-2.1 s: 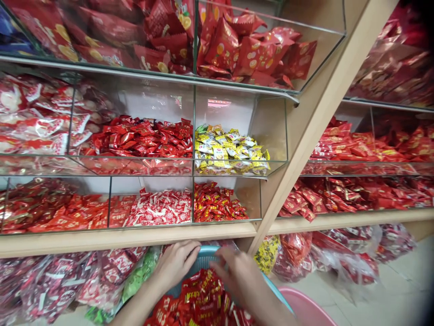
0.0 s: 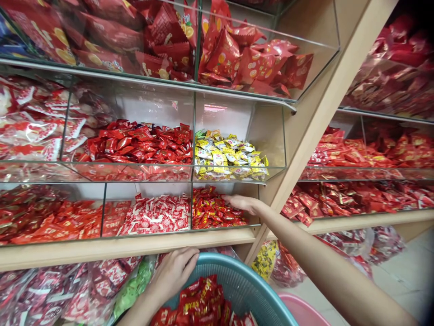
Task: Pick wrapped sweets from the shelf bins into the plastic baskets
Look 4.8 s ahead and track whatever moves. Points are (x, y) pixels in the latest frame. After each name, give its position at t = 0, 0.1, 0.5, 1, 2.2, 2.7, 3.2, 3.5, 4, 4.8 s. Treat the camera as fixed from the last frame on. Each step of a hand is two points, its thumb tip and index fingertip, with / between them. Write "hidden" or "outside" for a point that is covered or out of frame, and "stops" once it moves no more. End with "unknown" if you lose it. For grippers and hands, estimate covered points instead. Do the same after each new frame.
red sweet with yellow lettering: hidden hidden hidden hidden hidden hidden hidden (228, 207) (229, 234) (222, 255)
left hand: (196, 256)/(202, 256) (196, 256)/(202, 256) (196, 256)/(204, 252) (198, 253)/(205, 256) outside unknown

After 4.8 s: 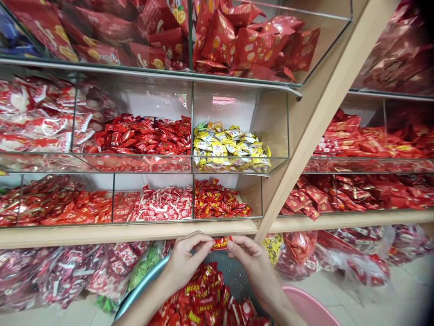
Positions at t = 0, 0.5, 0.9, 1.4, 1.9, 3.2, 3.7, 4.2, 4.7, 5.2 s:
red sweet with yellow lettering: (220, 243) (220, 244) (220, 245) (220, 245) (216, 261) hidden hidden hidden hidden hidden
red sweet with yellow lettering: hidden hidden hidden hidden hidden hidden (223, 212) (214, 260) (207, 272) hidden
left hand: (212, 243)/(216, 249) (209, 242)/(211, 248) (209, 245)/(214, 242) (209, 249)/(214, 242) (199, 243)/(204, 243) (201, 243)/(203, 251) (201, 243)/(205, 248) (201, 241)/(204, 250) (200, 240)/(201, 252) (200, 241)/(200, 253)
right hand: (228, 243)/(225, 241) (231, 244)/(228, 246) (231, 255)/(227, 250) (232, 255)/(227, 251) (226, 260)/(221, 253) (216, 205)/(215, 209) (231, 211)/(232, 213) (222, 257)/(226, 263) (213, 267)/(219, 274) (212, 250)/(215, 255)

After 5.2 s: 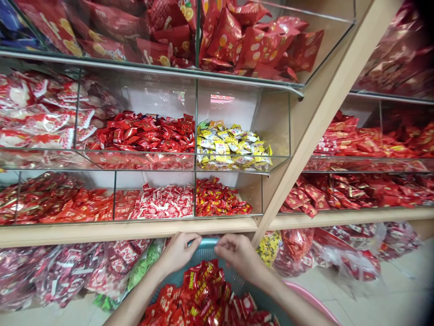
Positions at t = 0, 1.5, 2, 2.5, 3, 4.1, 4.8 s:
red sweet with yellow lettering: hidden (225, 217) (222, 274) hidden hidden hidden hidden
red sweet with yellow lettering: hidden hidden hidden hidden hidden (226, 214) (228, 237)
right hand: (214, 246)/(216, 251) (231, 215)/(234, 222) (231, 264)/(233, 274) (232, 253)/(231, 255) (242, 199)/(241, 203) (234, 218)/(234, 223) (247, 256)/(235, 249)

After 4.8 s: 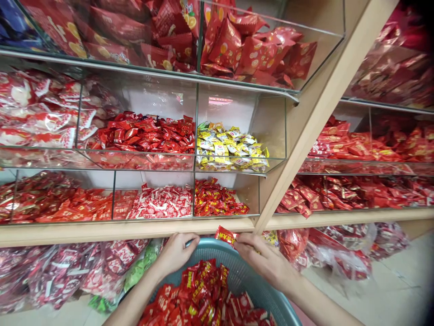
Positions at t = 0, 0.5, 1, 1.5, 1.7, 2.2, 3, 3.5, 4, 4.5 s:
red sweet with yellow lettering: (226, 236) (223, 258) hidden hidden hidden hidden hidden hidden hidden hidden
red sweet with yellow lettering: hidden hidden hidden hidden hidden hidden (231, 218) (215, 267) hidden hidden
right hand: (244, 254)/(233, 248) (238, 269)/(231, 264) (226, 277)/(223, 284) (234, 210)/(232, 212) (241, 198)/(240, 201) (245, 194)/(244, 197) (240, 213)/(239, 220) (219, 256)/(225, 265) (212, 246)/(214, 254) (242, 201)/(241, 205)

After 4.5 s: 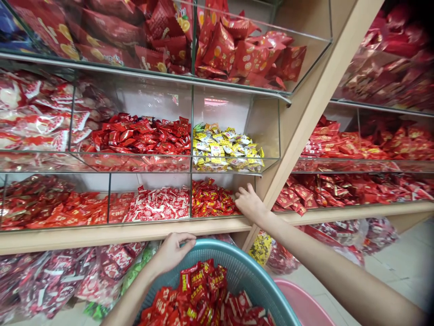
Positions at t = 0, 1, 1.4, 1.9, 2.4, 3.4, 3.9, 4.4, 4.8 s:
red sweet with yellow lettering: hidden (231, 207) (224, 235) (213, 265) hidden hidden hidden hidden hidden
red sweet with yellow lettering: hidden hidden hidden hidden hidden (236, 202) (227, 235) hidden hidden
right hand: (239, 201)/(239, 205) (235, 199)/(237, 206) (225, 224)/(226, 230) (219, 264)/(219, 274) (203, 265)/(202, 268) (239, 195)/(239, 202) (221, 219)/(225, 227) (213, 274)/(213, 282) (210, 247)/(206, 251)

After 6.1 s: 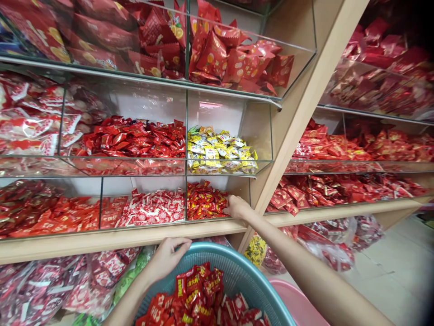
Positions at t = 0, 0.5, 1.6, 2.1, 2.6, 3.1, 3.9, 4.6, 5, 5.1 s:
red sweet with yellow lettering: hidden (225, 204) (207, 269) (197, 271) hidden hidden hidden hidden hidden hidden
red sweet with yellow lettering: hidden hidden hidden hidden hidden hidden (221, 210) (212, 276) hidden hidden
right hand: (225, 212)/(228, 208) (226, 209)/(227, 205) (211, 271)/(207, 268) (202, 273)/(201, 277) (223, 210)/(221, 210) unknown

